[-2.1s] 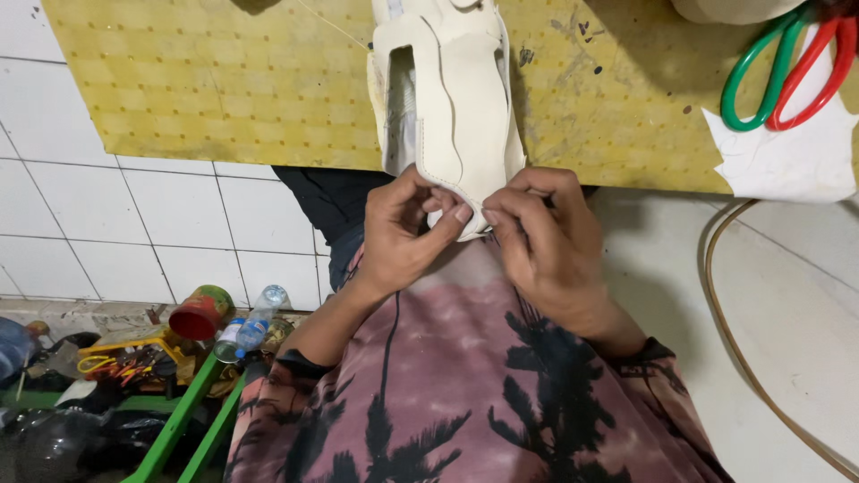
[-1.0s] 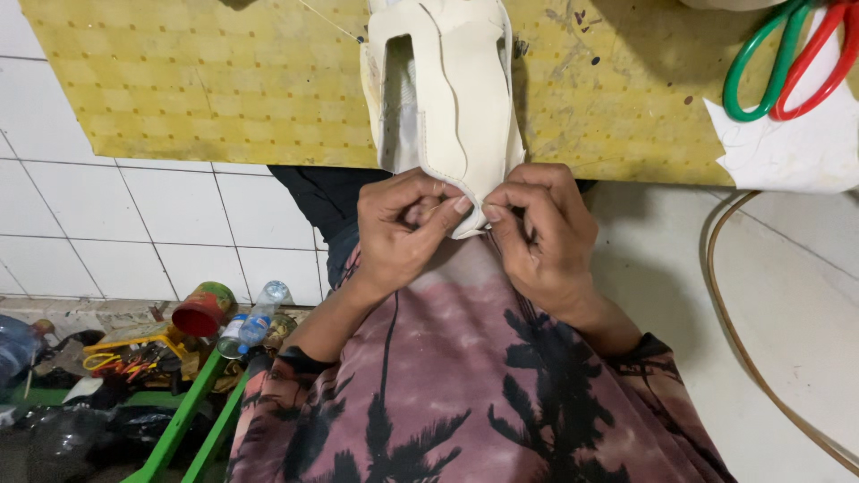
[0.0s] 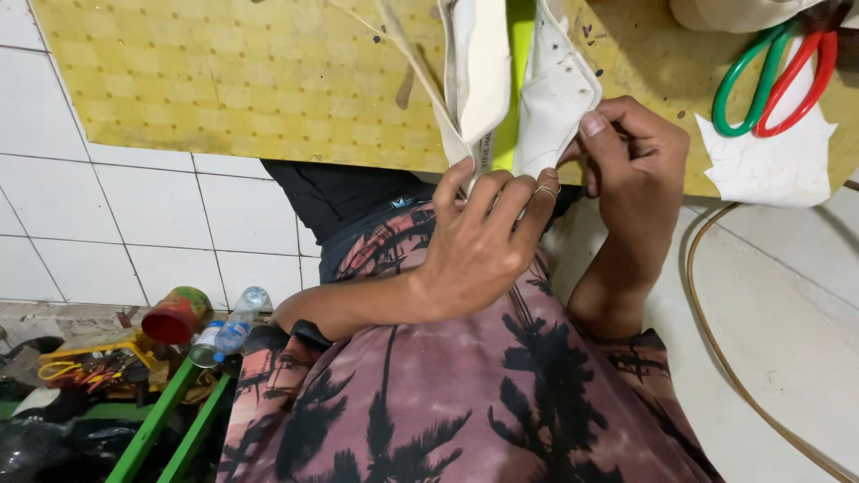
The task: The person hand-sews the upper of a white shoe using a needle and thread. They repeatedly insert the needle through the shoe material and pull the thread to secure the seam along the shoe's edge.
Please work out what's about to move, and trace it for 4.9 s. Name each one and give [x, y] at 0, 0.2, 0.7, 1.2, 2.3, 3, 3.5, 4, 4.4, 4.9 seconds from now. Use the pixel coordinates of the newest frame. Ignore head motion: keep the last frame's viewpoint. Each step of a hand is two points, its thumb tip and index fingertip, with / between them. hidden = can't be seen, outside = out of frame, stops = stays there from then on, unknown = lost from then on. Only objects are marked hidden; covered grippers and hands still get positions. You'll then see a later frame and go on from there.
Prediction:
white shoe with lime insole: [510, 74] [512, 71] [516, 67] [444, 55] [406, 35] [377, 64] [378, 79] [381, 77] [384, 79] [385, 85]
left hand: [527, 191]/[550, 176] [528, 191]/[549, 174] [535, 194]/[549, 185] [428, 200]/[420, 174] [418, 139]/[392, 106] [365, 161]/[357, 156] [377, 193]/[365, 182] [360, 191]/[350, 189] [366, 193]/[355, 191] [372, 197]/[363, 195]
right hand: [589, 112]/[572, 135] [588, 116]/[575, 141] [588, 121]/[577, 125] [524, 203]/[522, 226] [443, 203]/[441, 211] [435, 229]/[410, 201] [406, 207]/[383, 191] [401, 212]/[381, 197] [402, 213]/[385, 198] [410, 217]/[388, 202]

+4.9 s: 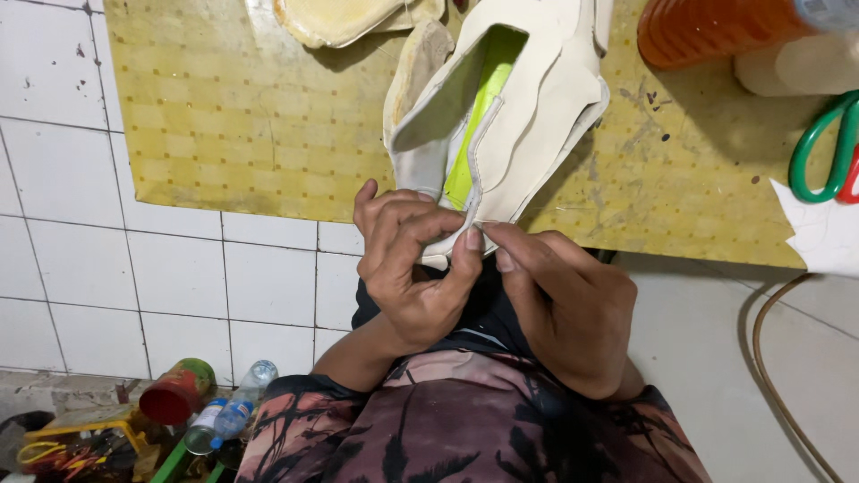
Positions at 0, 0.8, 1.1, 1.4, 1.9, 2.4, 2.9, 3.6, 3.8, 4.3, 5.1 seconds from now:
white shoe with lime insole: [499, 113] [513, 115] [506, 112] [499, 107] [500, 110] [523, 121] [538, 130] [526, 135] [523, 138] [513, 137] [502, 143]
sewing needle with thread: [479, 223] [510, 227] hidden hidden hidden hidden hidden hidden hidden [553, 251] [746, 229]
left hand: [473, 226]/[461, 225] [502, 224]/[493, 229] [499, 224]/[494, 233] [488, 209]/[488, 229] [494, 215]/[488, 237] [472, 215]/[503, 182] [563, 297]/[562, 295] [530, 250]/[539, 239] [530, 247]/[537, 246] [477, 248]/[519, 232] [450, 269]/[459, 294]
right hand: [511, 248]/[490, 231] [527, 240]/[519, 220] [523, 229]/[502, 217] [524, 217]/[509, 217] [531, 216]/[521, 217] [549, 222]/[554, 231] [577, 231]/[573, 233] [564, 238]/[560, 241] [584, 227]/[563, 255] [602, 275]/[589, 276] [696, 305]/[727, 225]

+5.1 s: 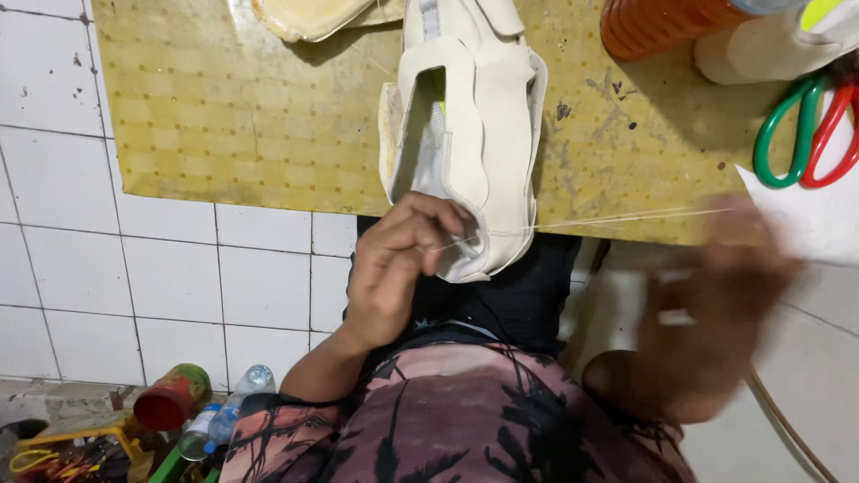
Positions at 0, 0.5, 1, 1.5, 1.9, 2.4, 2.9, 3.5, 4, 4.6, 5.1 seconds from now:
white shoe with lime insole: [470, 129] [472, 134] [469, 140] stops
sewing needle with thread: [711, 211] [538, 238] [499, 263] [500, 266] [498, 267] [503, 262] [508, 257] [524, 271] [512, 261] [497, 249] [499, 248]
left hand: [426, 253]/[434, 276] [445, 235]/[459, 238] [486, 251]/[481, 247] [490, 251]/[488, 250] [486, 254]/[481, 253] [476, 254]/[472, 242] [485, 250]/[478, 249] [490, 247]/[484, 246] [488, 249]/[481, 248] [484, 246]/[472, 247] [486, 245]/[471, 250]
right hand: [668, 286]/[693, 208] [535, 267]/[544, 244] [513, 266]/[511, 263] [517, 253]/[506, 263] [516, 257]/[504, 267] [595, 251]/[616, 184] [527, 253]/[518, 264] [532, 263]/[538, 269] [848, 281]/[805, 345] [522, 259]/[509, 256] [523, 259]/[507, 247]

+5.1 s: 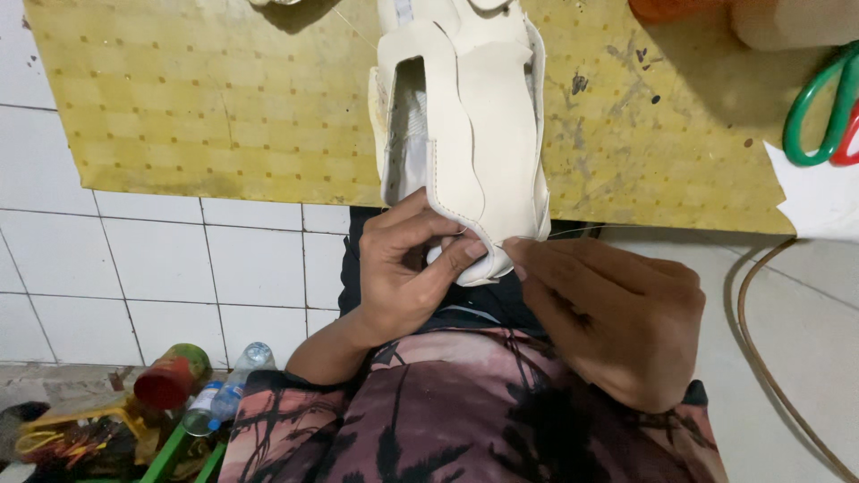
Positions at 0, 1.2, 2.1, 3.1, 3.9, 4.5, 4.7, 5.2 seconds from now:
white shoe with lime insole: [462, 126] [468, 129] [492, 127] [509, 111] [517, 112] [517, 121] [516, 120] [505, 124]
sewing needle with thread: [501, 246] [510, 246] [526, 243] [549, 224] [582, 242] [559, 281] [592, 245] [578, 241]
left hand: [486, 238]/[469, 243] [496, 242]/[488, 240] [514, 242]/[506, 242] [520, 233]/[527, 230] [510, 235]/[529, 240] [499, 229]/[506, 260] [499, 232]/[504, 263] [482, 233]/[485, 265]
right hand: [528, 257]/[510, 246] [533, 267]/[523, 253] [545, 255]/[543, 256] [635, 229]/[604, 279] [616, 250]/[604, 248] [567, 327]/[581, 275] [598, 276]/[590, 250] [591, 300]/[606, 252]

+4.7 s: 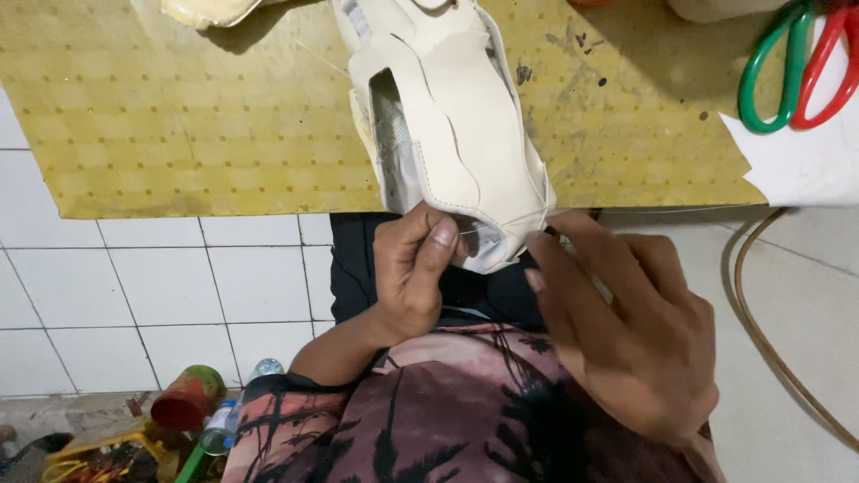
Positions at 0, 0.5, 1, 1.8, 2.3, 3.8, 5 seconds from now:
sewing needle with thread: [534, 232] [536, 230] [523, 237] [497, 251] [498, 251] [500, 243] [500, 240]
left hand: [446, 227]/[460, 258] [434, 231]/[444, 261] [414, 229]/[438, 227] [481, 240]/[456, 258] [484, 244]/[475, 250] [490, 252]/[479, 239] [497, 246]/[481, 241]
right hand: [544, 262]/[533, 237] [556, 287]/[561, 238] unknown

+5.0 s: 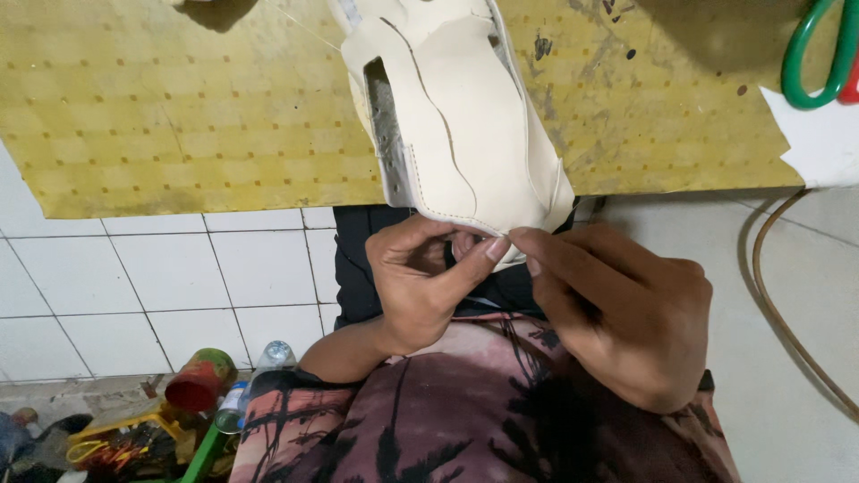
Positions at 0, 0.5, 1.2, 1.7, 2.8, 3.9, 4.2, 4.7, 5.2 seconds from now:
sewing needle with thread: [507, 235] [508, 231] [505, 227] [506, 225] [508, 225] [532, 218] [528, 227] [521, 244] [556, 245]
left hand: [504, 241]/[487, 237] [503, 238]/[488, 238] [503, 237]/[487, 231] [504, 229]/[491, 227] [504, 225]/[495, 224] [506, 223]/[507, 225] [507, 224]/[501, 224] [490, 231]/[486, 225] [482, 234]/[456, 273]
right hand: [548, 251]/[524, 234] [545, 252]/[518, 230] [547, 245]/[516, 228] [548, 242]/[516, 225] [537, 226]/[514, 230] [582, 237]/[570, 255] [564, 206]/[578, 261] [592, 280]/[579, 283] [575, 251]/[565, 253]

